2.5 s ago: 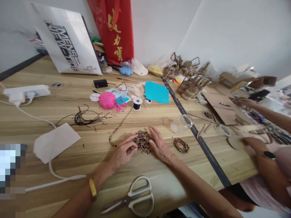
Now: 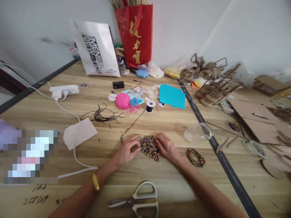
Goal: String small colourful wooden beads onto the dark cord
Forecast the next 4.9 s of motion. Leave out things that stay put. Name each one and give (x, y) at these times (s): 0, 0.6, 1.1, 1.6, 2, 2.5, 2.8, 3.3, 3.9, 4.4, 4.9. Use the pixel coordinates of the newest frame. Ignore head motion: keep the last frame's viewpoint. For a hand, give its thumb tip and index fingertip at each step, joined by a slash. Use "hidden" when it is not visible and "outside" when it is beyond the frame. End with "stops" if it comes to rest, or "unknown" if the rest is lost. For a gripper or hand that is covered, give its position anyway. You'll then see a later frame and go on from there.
pile of small colourful wooden beads: (150, 147) (147, 148) (146, 150) (146, 149) (149, 150) (141, 148) (148, 148) (142, 147) (147, 150) stops
left hand: (139, 148)/(140, 150) (139, 150)/(142, 153) (140, 150)/(141, 152) (138, 146)/(137, 147) (138, 145)/(136, 146) (132, 145)/(129, 145) (139, 162)/(136, 163) (141, 154)/(138, 155) (144, 152)/(142, 154) (146, 164)/(148, 166) (146, 163)/(147, 166)
right hand: (157, 140)/(153, 140) (146, 151)/(141, 135) (147, 157)/(141, 138) (149, 154)/(141, 138) (152, 148)/(143, 138) (139, 154)/(135, 151) (135, 152)/(135, 153) (139, 153)/(139, 155) (160, 153)/(156, 147) (160, 165)/(159, 165) (158, 163)/(157, 163)

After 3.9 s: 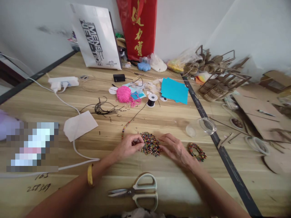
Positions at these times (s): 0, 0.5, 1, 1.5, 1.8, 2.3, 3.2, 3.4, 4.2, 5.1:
left hand: (145, 145)/(143, 147) (147, 157)/(148, 159) (147, 156)/(148, 159) (146, 156)/(147, 158) (146, 156)/(147, 158) (146, 156)/(147, 158) (145, 145)/(143, 147) (145, 145)/(144, 147) (146, 141)/(146, 142) (145, 141)/(145, 141)
right hand: (161, 147)/(157, 141) (161, 158)/(159, 158) (159, 156)/(157, 156) (160, 156)/(158, 157) (161, 156)/(159, 157) (160, 155)/(160, 158) (147, 145)/(145, 144) (147, 146)/(144, 144) (150, 143)/(147, 142) (150, 141)/(147, 140)

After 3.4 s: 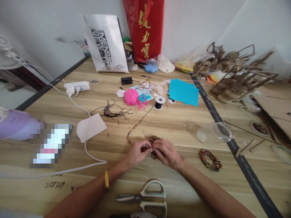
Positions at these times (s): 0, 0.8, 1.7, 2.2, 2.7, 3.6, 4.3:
left hand: (153, 150)/(151, 152) (154, 145)/(154, 147) (153, 145)/(152, 146) (153, 144)/(152, 145) (154, 145)/(153, 146) (153, 145)/(153, 147) (154, 146)/(155, 148)

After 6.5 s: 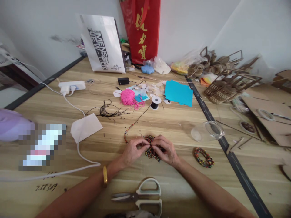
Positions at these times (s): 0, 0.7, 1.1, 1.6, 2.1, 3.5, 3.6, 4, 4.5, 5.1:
left hand: (149, 146)/(150, 147) (144, 138)/(144, 141) (144, 140)/(144, 142) (147, 144)/(148, 146) (146, 139)/(146, 141) (148, 146)/(149, 147) stops
right hand: (153, 148)/(151, 146) (162, 136)/(160, 136) (161, 140)/(159, 141) (159, 139)/(157, 140) (159, 140)/(158, 140) (153, 146)/(151, 144) stops

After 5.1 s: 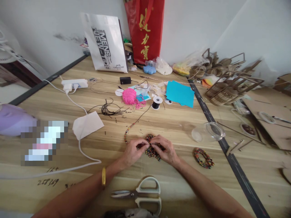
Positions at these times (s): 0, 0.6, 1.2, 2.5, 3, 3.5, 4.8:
left hand: (148, 145)/(150, 147) (148, 146)/(150, 148) (149, 146)/(150, 148) (148, 146)/(148, 146) (148, 146)/(149, 143) (149, 146)/(149, 144) (144, 143)/(146, 142)

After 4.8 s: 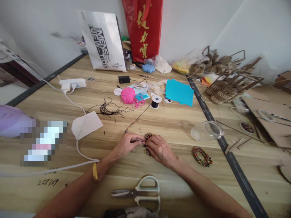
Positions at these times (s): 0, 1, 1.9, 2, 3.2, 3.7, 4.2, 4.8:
left hand: (143, 143)/(146, 141) (145, 146)/(146, 148) stops

